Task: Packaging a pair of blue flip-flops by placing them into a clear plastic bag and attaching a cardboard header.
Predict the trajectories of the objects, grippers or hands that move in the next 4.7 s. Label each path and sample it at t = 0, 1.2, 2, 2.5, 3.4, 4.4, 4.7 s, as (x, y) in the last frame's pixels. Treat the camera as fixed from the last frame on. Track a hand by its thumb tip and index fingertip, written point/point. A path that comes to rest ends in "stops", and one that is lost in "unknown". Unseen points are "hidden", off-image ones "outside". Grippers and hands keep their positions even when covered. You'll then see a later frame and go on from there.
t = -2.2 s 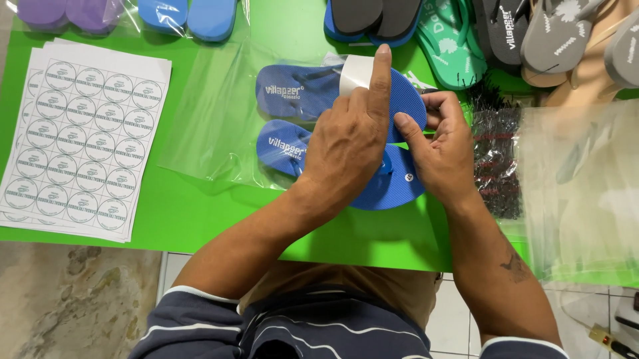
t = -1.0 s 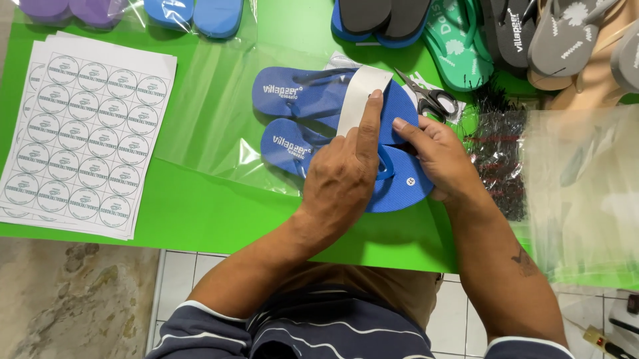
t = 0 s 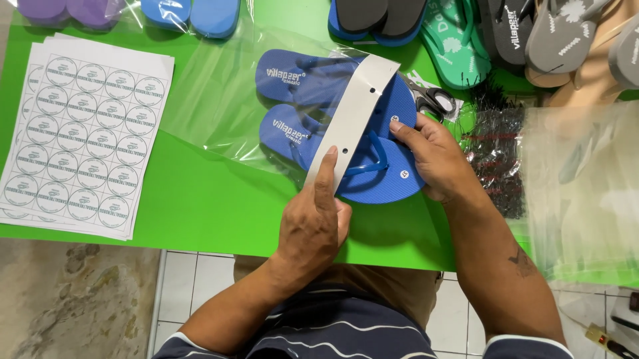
pair of blue flip-flops: (339, 125) (326, 116) (319, 130) (316, 130) (310, 134) (306, 124) (305, 121)
clear plastic bag with cardboard header: (280, 110) (288, 116) (328, 140) (330, 140) (329, 140) (325, 136) (323, 135)
left hand: (331, 198)/(329, 154) (374, 129)/(391, 64) (452, 166)/(447, 114) (255, 83)/(225, 71) (257, 108)/(239, 84) (230, 87)/(236, 85) (226, 89)/(234, 88)
right hand: (394, 124)/(384, 123) (388, 125)/(379, 139) (380, 136)/(397, 119) (372, 152)/(386, 143) (404, 183)/(381, 159) (392, 170)/(381, 149) (377, 177)/(381, 154)

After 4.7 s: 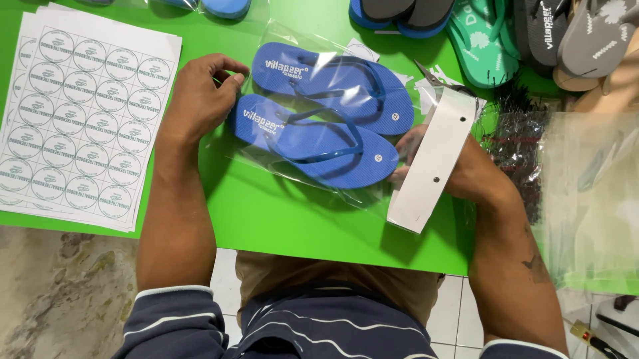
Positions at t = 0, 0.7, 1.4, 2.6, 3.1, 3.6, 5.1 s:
pair of blue flip-flops: (324, 116) (321, 122) (320, 124) (325, 131) (331, 143) stops
clear plastic bag with cardboard header: (339, 130) (341, 131) (340, 132) (343, 139) (338, 150) stops
square paper logo label: (361, 52) (361, 52) (361, 52) (361, 52) (361, 52) (361, 52) (386, 66)
left hand: (240, 76)/(248, 75) (252, 96)/(239, 100) (256, 116)/(239, 96) (243, 98)/(232, 112) (230, 61)/(218, 66) (340, 70)/(340, 49) (373, 51)/(390, 52)
right hand: (396, 178)/(401, 154) (401, 172)/(411, 136) (384, 173)/(389, 105) (448, 118)/(455, 149) (478, 86)/(466, 142) (497, 83)/(466, 130) (496, 88)/(461, 128)

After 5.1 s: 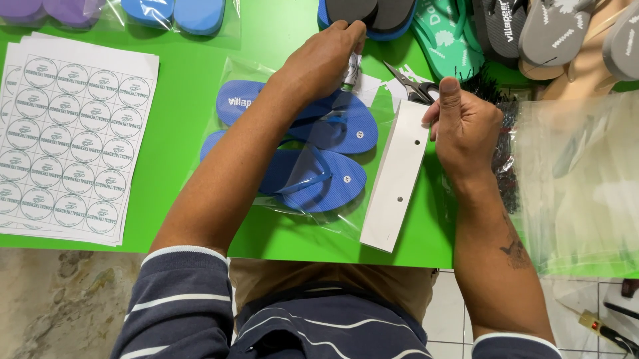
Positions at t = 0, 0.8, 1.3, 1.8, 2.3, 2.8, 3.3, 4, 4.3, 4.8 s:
pair of blue flip-flops: (298, 146) (298, 146) (298, 146) (298, 146) (298, 146) (298, 146) (298, 146) (298, 146) (298, 146) (273, 147)
square paper logo label: (351, 68) (361, 36) (406, 93) (409, 91) (402, 94) (404, 103) (387, 113) (389, 114) (392, 108) (463, 90)
left hand: (339, 54)/(355, 54) (350, 30)/(345, 32) (393, 79)/(391, 68) (384, 73)/(385, 68) (386, 84)/(382, 57) (387, 109)/(384, 103) (385, 90)/(371, 100) (348, 81)/(332, 79) (263, 82)/(253, 69) (249, 77)/(240, 70)
right hand: (449, 80)/(426, 122) (455, 78)/(430, 121) (420, 94)/(420, 107) (428, 92)/(421, 109) (415, 100)/(414, 114) (419, 93)/(417, 102) (412, 102)/(411, 98) (407, 109)/(409, 119) (411, 104)/(413, 115) (481, 90)/(474, 107)

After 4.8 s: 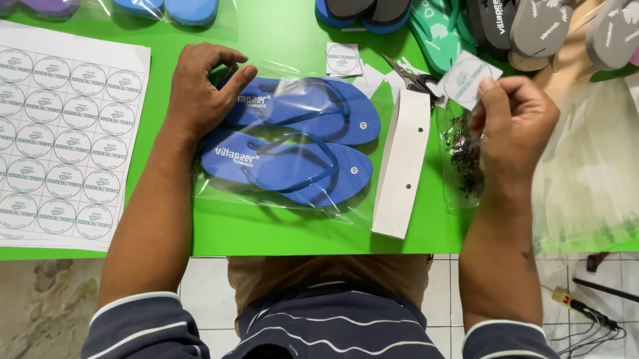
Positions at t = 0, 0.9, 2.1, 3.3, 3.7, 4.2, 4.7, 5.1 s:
pair of blue flip-flops: (294, 140) (297, 150) (301, 168) (314, 181) (332, 179) (345, 176) stops
clear plastic bag with cardboard header: (312, 148) (316, 154) (325, 164) (319, 165) (330, 165) (339, 162) stops
square paper logo label: (469, 81) (362, 146) (357, 150) (328, 125) (329, 123) (335, 120) stops
left hand: (253, 70)/(243, 63) (255, 77)/(246, 70) (251, 103)/(219, 127) (282, 64)/(279, 73) (288, 75)/(278, 69) (294, 72)/(281, 78) (270, 61)/(275, 91) (273, 76)/(269, 85)
right hand: (487, 81)/(480, 97) (377, 146)/(397, 150) (399, 117)/(421, 88) (442, 67)/(398, 76) (386, 89)/(388, 80) (398, 76)/(398, 80) (412, 68)/(406, 83) (417, 67)/(405, 80)

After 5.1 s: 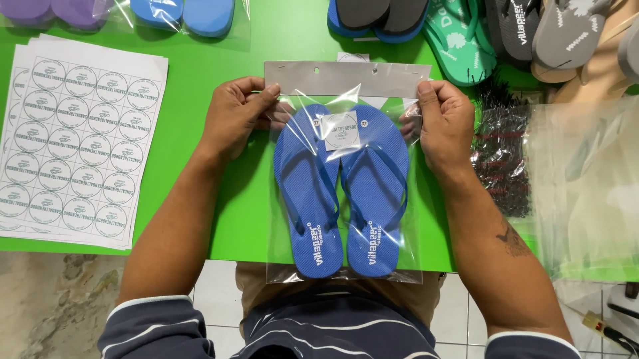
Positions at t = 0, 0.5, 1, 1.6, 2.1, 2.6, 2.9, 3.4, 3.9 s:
pair of blue flip-flops: (341, 189) (337, 203) (334, 200) (327, 181) (332, 201) (335, 196) (338, 174) (320, 185) (303, 220)
clear plastic bag with cardboard header: (344, 174) (339, 189) (337, 185) (328, 164) (335, 187) (339, 180) (345, 160) (328, 172) (310, 204)
square paper logo label: (340, 131) (337, 146) (337, 145) (320, 125) (335, 147) (341, 138) (345, 117) (336, 126) (314, 160)
left hand: (279, 87)/(275, 96) (305, 103)/(292, 101) (302, 95)/(287, 94) (276, 80)/(263, 78) (304, 95)/(287, 91) (275, 87)/(268, 76) (197, 90)/(190, 78) (213, 276)/(252, 282) (293, 282)/(288, 260)
right hand: (425, 80)/(413, 92) (376, 101)/(395, 100) (381, 102)/(388, 104) (389, 100)/(387, 106) (390, 104)/(385, 109) (403, 94)/(401, 119) (416, 87)/(408, 110) (404, 100)/(398, 118) (375, 129)/(364, 121)

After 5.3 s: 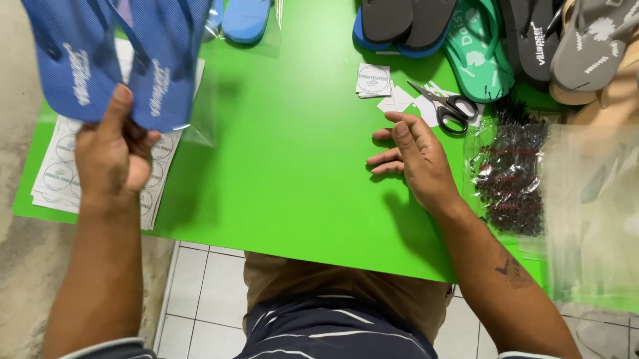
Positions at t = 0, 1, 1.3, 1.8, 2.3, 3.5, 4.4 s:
pair of blue flip-flops: (118, 45) outside outside outside outside stops
clear plastic bag with cardboard header: (122, 50) outside (114, 0) outside outside stops
left hand: (126, 88)/(123, 91) outside/(86, 17) outside outside (358, 94)/(351, 67) (404, 140)/(413, 104) (393, 113)/(400, 98)
right hand: (399, 126)/(386, 114) (389, 128)/(378, 120) (387, 128)/(377, 120) (384, 130)/(375, 122) (386, 134)/(377, 134) (368, 151)/(403, 119) (396, 125)/(398, 122)

